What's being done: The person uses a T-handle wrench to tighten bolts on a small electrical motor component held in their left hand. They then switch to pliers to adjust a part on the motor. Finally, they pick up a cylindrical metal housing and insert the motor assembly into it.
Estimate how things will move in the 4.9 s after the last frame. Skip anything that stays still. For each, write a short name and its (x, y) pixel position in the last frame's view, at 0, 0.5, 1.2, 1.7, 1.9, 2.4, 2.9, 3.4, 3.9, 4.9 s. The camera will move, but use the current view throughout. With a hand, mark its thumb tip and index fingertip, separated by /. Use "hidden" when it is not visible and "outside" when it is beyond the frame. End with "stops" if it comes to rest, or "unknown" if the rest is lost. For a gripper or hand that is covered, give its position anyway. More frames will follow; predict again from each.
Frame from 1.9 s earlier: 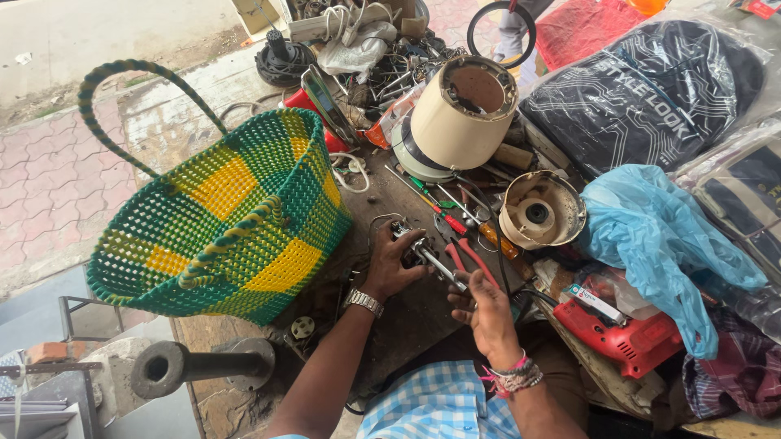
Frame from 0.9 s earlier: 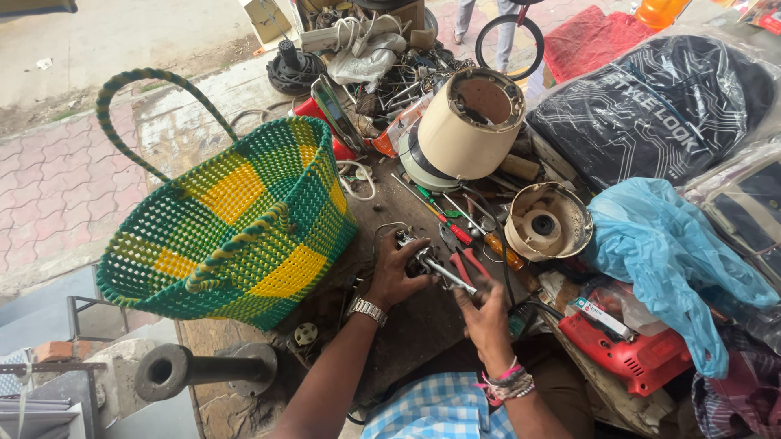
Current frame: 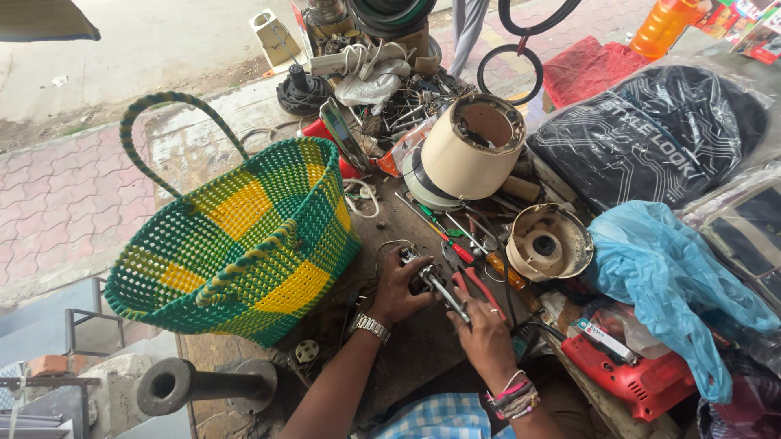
right hand: (453, 315)/(458, 288) (451, 323)/(455, 302) (465, 313)/(514, 280) (470, 312)/(453, 299) (460, 314)/(491, 290) (462, 317)/(455, 294) (459, 315)/(516, 287) (454, 316)/(454, 297) (456, 314)/(460, 295) (451, 324)/(463, 307)

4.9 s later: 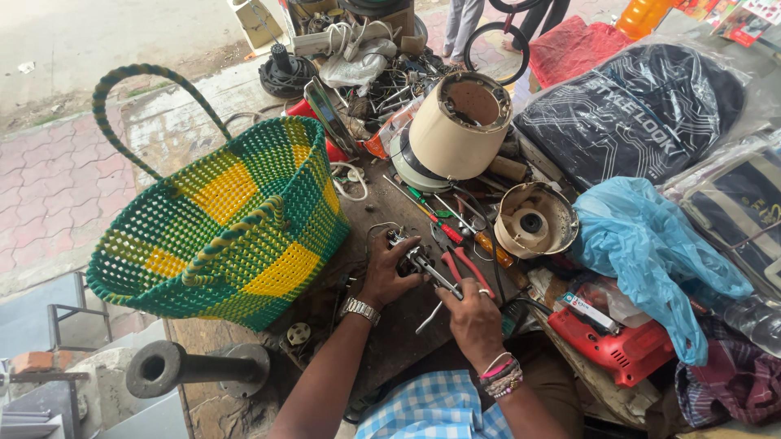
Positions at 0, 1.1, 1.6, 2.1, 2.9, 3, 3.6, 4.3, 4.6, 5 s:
right hand: (441, 302)/(452, 285) (472, 291)/(468, 288) (451, 313)/(443, 297) (448, 284)/(439, 278) (445, 292)/(446, 280) (441, 297)/(446, 278) (442, 293)/(468, 265) (427, 306)/(435, 279) (443, 298)/(462, 271) (455, 289)/(441, 287)

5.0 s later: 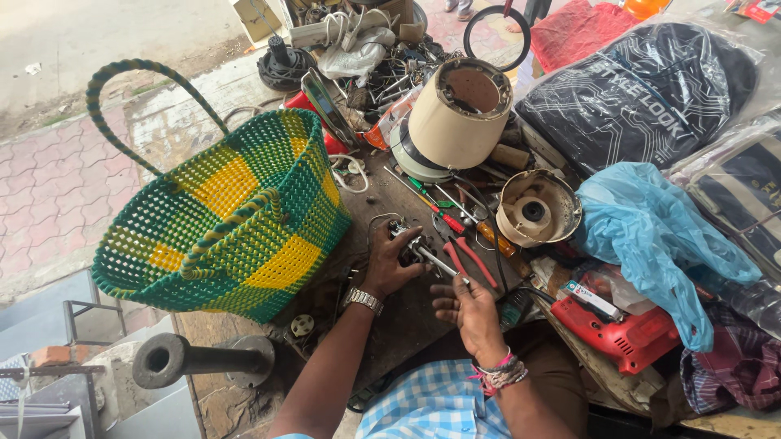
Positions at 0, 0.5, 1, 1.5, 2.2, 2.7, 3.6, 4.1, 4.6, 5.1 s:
T-handle socket wrench: (447, 270) (449, 270) (447, 266) (451, 294) (402, 306) stops
left hand: (427, 272)/(419, 229) (425, 270)/(419, 228) (426, 266)/(401, 211) (427, 266)/(401, 210) (426, 262)/(403, 212) (426, 262)/(404, 211) (426, 262)/(405, 211) (412, 266)/(404, 211) (418, 248)/(403, 201) (413, 243)/(397, 205)
right hand: (460, 279)/(447, 278) (455, 274)/(466, 257) (449, 272)/(464, 240) (462, 312)/(454, 307) (431, 255)/(425, 243) (442, 253)/(438, 244) (449, 273)/(449, 267) (417, 266)/(433, 250) (416, 257)/(422, 255) (411, 250)/(425, 253)

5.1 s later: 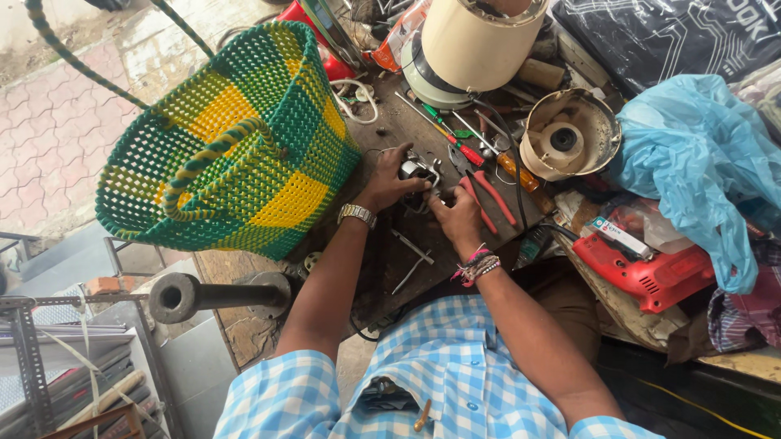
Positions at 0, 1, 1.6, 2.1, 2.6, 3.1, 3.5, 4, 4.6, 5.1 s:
small electric motor: (415, 174) (414, 172) (408, 176) (408, 177) (409, 154) stops
metal motor end bracket: (431, 195) (446, 209) (450, 235) (452, 238) (457, 239) (458, 238) (447, 224) (452, 214) stops
left hand: (427, 187)/(410, 144) (425, 188)/(409, 143) (427, 191)/(400, 146) (418, 174)/(402, 146) (425, 134)/(399, 117) (427, 125)/(403, 93) (424, 236)/(416, 218) (439, 244)/(430, 216) stops
right hand: (425, 195)/(441, 197) (447, 209)/(451, 211) (452, 241)/(458, 242) (452, 242)/(458, 241) (458, 242)/(461, 240) (462, 239)/(464, 239) (464, 224)/(457, 217) stops

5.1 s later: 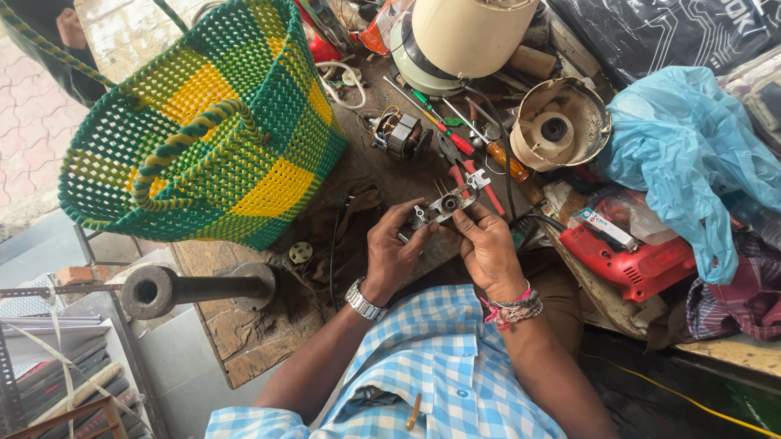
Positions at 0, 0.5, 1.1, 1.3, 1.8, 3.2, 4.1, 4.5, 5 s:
metal motor end bracket: (448, 204) (449, 206) (435, 210) (435, 209) (439, 206) (450, 200) (423, 196) (414, 200) (414, 200)
left hand: (432, 227)/(423, 200) (436, 232)/(425, 204) (405, 206)/(411, 216) (405, 204)/(411, 216) (411, 208)/(413, 203) (431, 220)/(421, 193) (388, 169)/(370, 169) (372, 236)/(362, 203) (356, 242)/(345, 223)
right hand: (460, 210)/(449, 200) (460, 212)/(449, 203) (458, 220)/(457, 195) (458, 217)/(457, 194) (460, 216)/(456, 202) (472, 220)/(472, 198) (435, 225)/(440, 202) (424, 224)/(432, 197) (409, 252)/(403, 235)

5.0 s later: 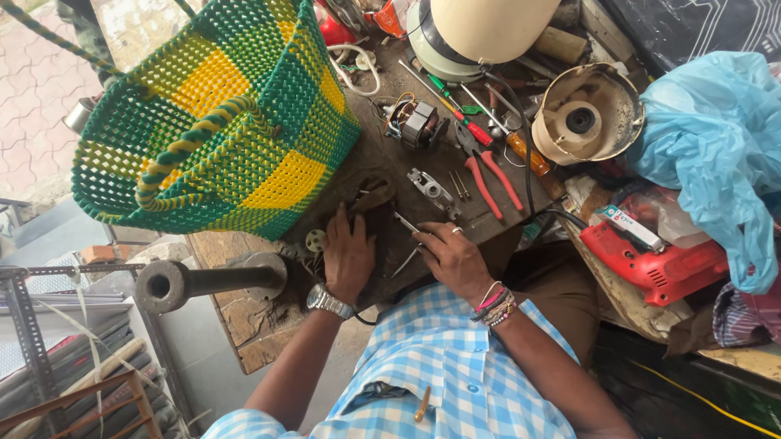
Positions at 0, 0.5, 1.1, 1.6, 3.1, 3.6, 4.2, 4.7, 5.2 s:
dark brown rag: (370, 201) (364, 212) (345, 225) stops
steel mixer jar: (83, 116) (83, 116) (83, 116) (83, 116) (83, 116) outside outside outside hidden
green and yellow woven basket: (217, 122) (217, 122) (217, 122) (217, 122) (217, 122) (216, 125) (226, 127) (223, 132) (197, 128)
left hand: (368, 237)/(358, 217) (342, 212)/(342, 209) (391, 276)/(392, 266) (314, 249)/(313, 224) outside outside (59, 63)/outside (22, 60)/outside outside

